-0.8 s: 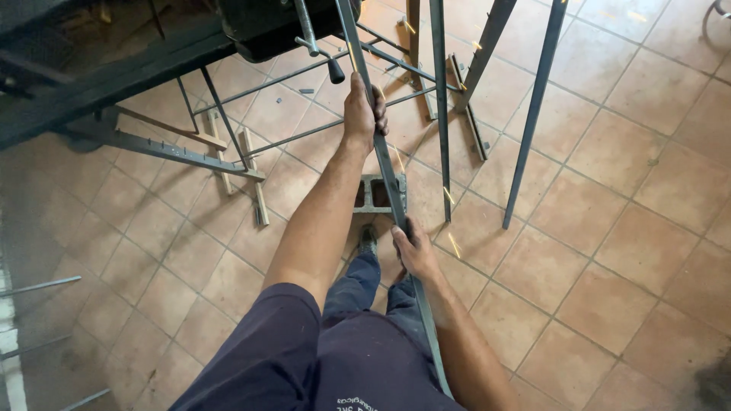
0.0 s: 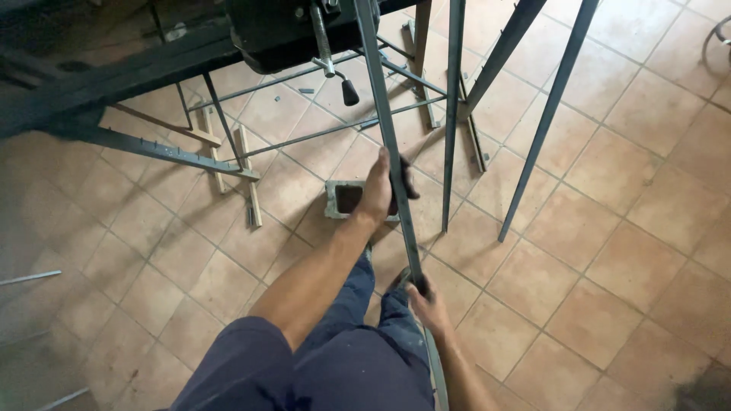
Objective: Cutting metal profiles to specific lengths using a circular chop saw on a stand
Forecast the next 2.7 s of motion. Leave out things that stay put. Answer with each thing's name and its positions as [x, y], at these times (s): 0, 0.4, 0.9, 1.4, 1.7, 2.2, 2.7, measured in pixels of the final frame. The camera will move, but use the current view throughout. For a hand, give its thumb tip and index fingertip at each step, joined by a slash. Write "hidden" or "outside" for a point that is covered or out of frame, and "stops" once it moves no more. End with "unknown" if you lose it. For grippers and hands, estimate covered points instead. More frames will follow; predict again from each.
long dark metal profile: [404, 217] [410, 220] [476, 316] [649, 269] [452, 240] [413, 219] [408, 217]
left hand: [383, 145]/[408, 162] [396, 213]/[424, 217] [481, 329]/[459, 303] [500, 275]/[508, 243] [374, 154]/[434, 137] [387, 124]/[403, 134] [379, 102]/[397, 113]
right hand: [406, 282]/[407, 280] [417, 305]/[419, 304] [504, 335]/[512, 323] [575, 287]/[564, 280] [459, 334]/[455, 337] [447, 341]/[441, 348] [430, 322]/[418, 321]

